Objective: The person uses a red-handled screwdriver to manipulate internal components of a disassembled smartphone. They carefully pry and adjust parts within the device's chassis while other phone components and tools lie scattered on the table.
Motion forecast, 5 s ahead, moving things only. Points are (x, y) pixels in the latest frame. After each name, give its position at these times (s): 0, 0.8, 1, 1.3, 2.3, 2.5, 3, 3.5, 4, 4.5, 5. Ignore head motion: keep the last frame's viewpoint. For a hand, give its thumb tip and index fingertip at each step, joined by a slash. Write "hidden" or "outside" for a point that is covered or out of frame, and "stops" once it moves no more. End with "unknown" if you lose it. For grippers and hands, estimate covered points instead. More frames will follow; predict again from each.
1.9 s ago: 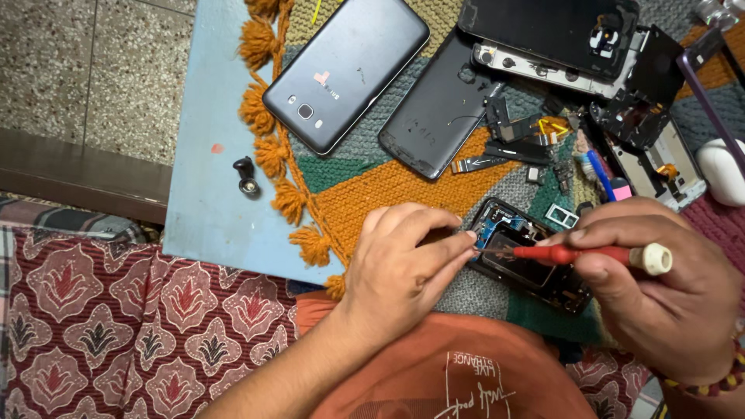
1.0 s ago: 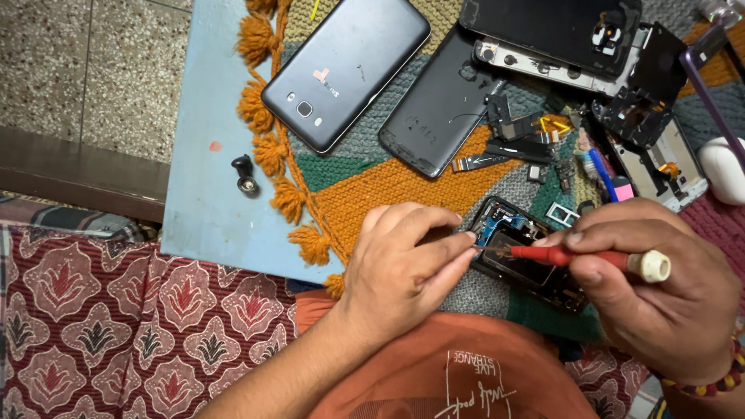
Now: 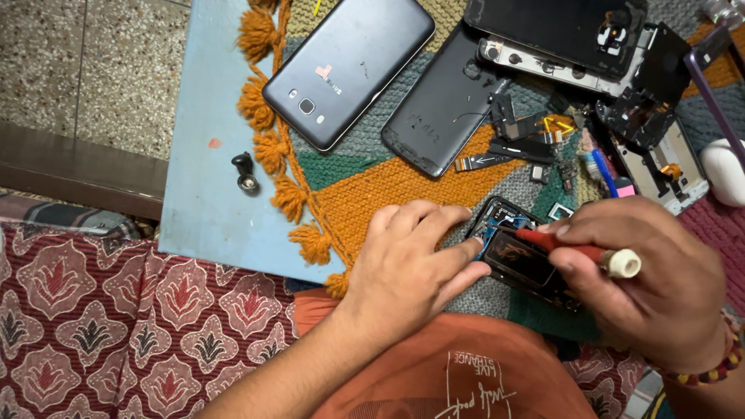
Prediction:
red-handled screwdriver: (556, 244) (516, 234) hidden hidden hidden hidden hidden hidden hidden hidden (475, 217)
open smartphone chassis with blue circuit board: (527, 256) (502, 242) (495, 236) (486, 233) (448, 220) hidden hidden hidden hidden (433, 251) (478, 247)
left hand: (484, 273)/(474, 245) (481, 273)/(474, 243) (480, 272)/(474, 243) (474, 284)/(466, 247) (452, 273)/(445, 243) (447, 272)/(437, 241) (447, 267)/(432, 248) (435, 267)/(431, 235) (443, 275)/(453, 221) (445, 275)/(444, 225) (442, 277)/(430, 236)
right hand: (556, 256)/(571, 232) (528, 270)/(539, 241) (531, 272)/(527, 237) (514, 281)/(511, 259) (472, 261)/(488, 245) (472, 266)/(482, 251) (462, 257)/(465, 239) (459, 273)/(466, 252) (475, 274)/(465, 243) (498, 270)/(477, 227) (493, 237)/(493, 214)

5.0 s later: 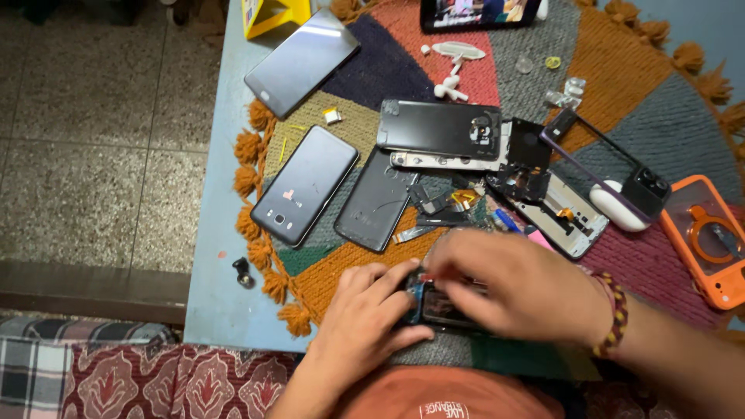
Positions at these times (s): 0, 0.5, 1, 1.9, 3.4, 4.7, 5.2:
red-handled screwdriver: (428, 277) (416, 203) (441, 224) (452, 265) (441, 285) hidden hidden
open smartphone chassis with blue circuit board: (452, 305) (439, 297) (440, 296) (440, 296) (434, 297) hidden hidden
left hand: (427, 339)/(409, 301) (405, 336)/(386, 293) (374, 270)/(364, 255) (389, 286)/(385, 273) (409, 330)/(375, 269) (410, 327)/(399, 311) (405, 329)/(394, 311)
right hand: (449, 292)/(441, 272) (415, 213)/(421, 197) (443, 237)/(456, 218) (460, 280)/(472, 260) (449, 303)/(457, 283) (401, 315)/(397, 299) (388, 321)/(377, 306)

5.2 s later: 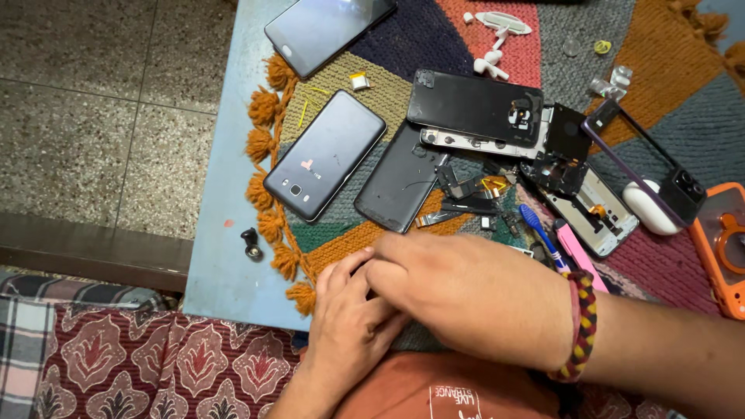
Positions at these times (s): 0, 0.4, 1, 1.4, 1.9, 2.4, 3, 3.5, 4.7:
red-handled screwdriver: hidden hidden hidden hidden hidden hidden (423, 251) (434, 187) (454, 232)
open smartphone chassis with blue circuit board: hidden hidden hidden hidden hidden hidden (454, 285) (461, 282) (425, 284)
left hand: (411, 313)/(400, 294) (405, 315)/(395, 299) (406, 313)/(395, 297) (405, 314)/(394, 297) (405, 315)/(396, 298) (408, 313)/(397, 296) (415, 314)/(410, 289) (418, 315)/(411, 289) (389, 275)/(381, 260)
right hand: (406, 306)/(395, 290) (403, 293)/(402, 275) (400, 303)/(394, 285) (400, 290)/(393, 268) (411, 297)/(408, 278) (407, 306)/(395, 294) (436, 262)/(442, 242) (435, 198)/(454, 183) (460, 246)/(479, 229)

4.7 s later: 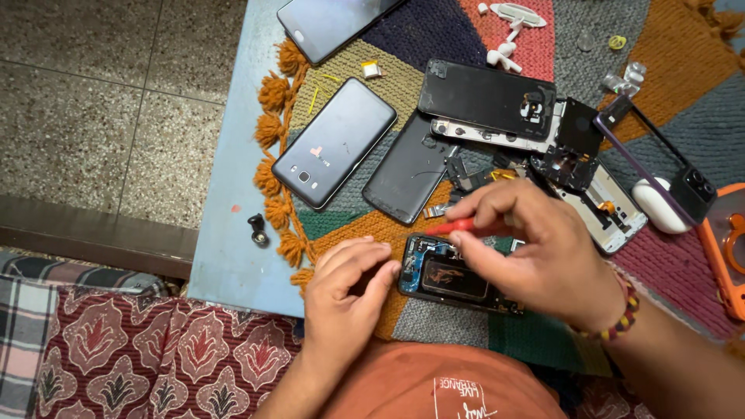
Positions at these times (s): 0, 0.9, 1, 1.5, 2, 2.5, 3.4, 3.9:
red-handled screwdriver: (460, 225) (443, 266) (443, 266) (450, 267) (439, 266) (434, 268) hidden hidden
open smartphone chassis with blue circuit board: (461, 276) (461, 276) (461, 276) (436, 271) (426, 269) (423, 269) (469, 254) (475, 253)
left hand: (393, 266)/(386, 251) (393, 274)/(393, 258) (393, 274)/(395, 258) (420, 299)/(387, 220) (422, 299)/(392, 218) (422, 300)/(392, 218) (400, 288)/(392, 217) (406, 291)/(398, 226)
right hand: (466, 239)/(486, 222) (444, 287)/(461, 271) (443, 287)/(460, 271) (458, 293)/(466, 272) (450, 291)/(457, 270) (445, 294)/(454, 274) (414, 337)/(412, 319) (404, 313)/(395, 284)

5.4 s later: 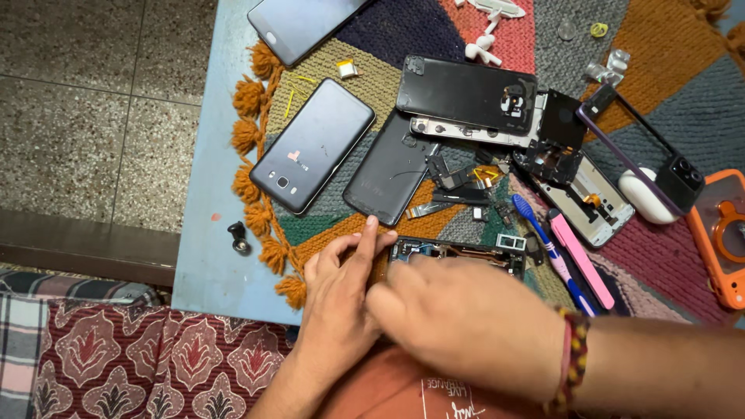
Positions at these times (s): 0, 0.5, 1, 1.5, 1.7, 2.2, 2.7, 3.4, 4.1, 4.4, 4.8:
red-handled screwdriver: hidden hidden (494, 155) (472, 145) (471, 147) (508, 229) (498, 262) (494, 271) (590, 270) (606, 291) (613, 302)
open smartphone chassis with blue circuit board: (458, 253) (457, 267) (455, 274) (454, 273) (454, 274) (454, 273) (454, 275) (452, 277) (457, 275) (457, 273) (456, 269)
left hand: (385, 292)/(369, 214) (382, 295)/(372, 216) (407, 303)/(373, 221) (405, 304)/(371, 221) (406, 303)/(372, 220) (405, 270)/(399, 242) (420, 281)/(415, 256) (420, 283)/(420, 270) (433, 316)/(421, 242) (430, 310)/(419, 242) (433, 305)/(415, 239)
right hand: (398, 323)/(404, 310) (404, 350)/(400, 329) (482, 159)/(510, 133) (468, 150)/(492, 123) (470, 153)/(494, 127) (505, 243)/(534, 214) (500, 279)/(523, 249) (492, 289)/(515, 263) (591, 284)/(630, 254) (609, 300)/(650, 271) (617, 314)/(653, 282)

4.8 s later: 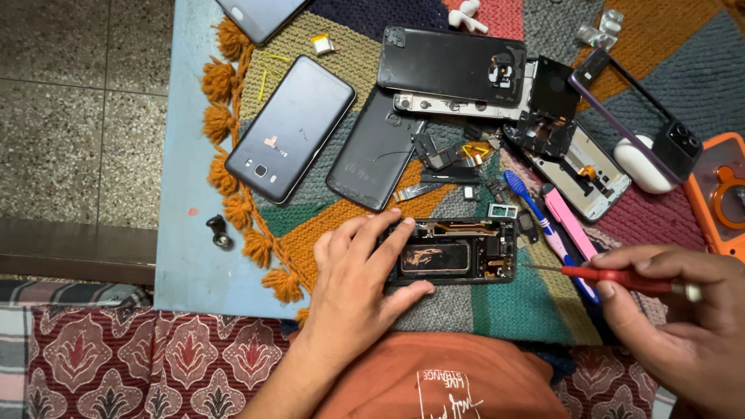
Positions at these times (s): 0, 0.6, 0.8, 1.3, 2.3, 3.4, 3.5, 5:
red-handled screwdriver: (610, 276) (605, 264) (594, 260) (572, 256) (520, 248) (469, 282) (467, 283) hidden
left hand: (428, 290)/(406, 223) (411, 295)/(387, 221) (406, 296)/(396, 254) (407, 288)/(399, 258) (353, 263)/(362, 236) (403, 293)/(399, 271) (402, 294)/(399, 275) (362, 247)/(357, 232)
right hand: (615, 287)/(650, 254) (607, 276)/(647, 242) (595, 271)/(638, 242) (575, 270)/(611, 237) (516, 266)/(549, 236) (471, 304)/(488, 276) (468, 305)/(484, 276) (589, 357)/(575, 338)

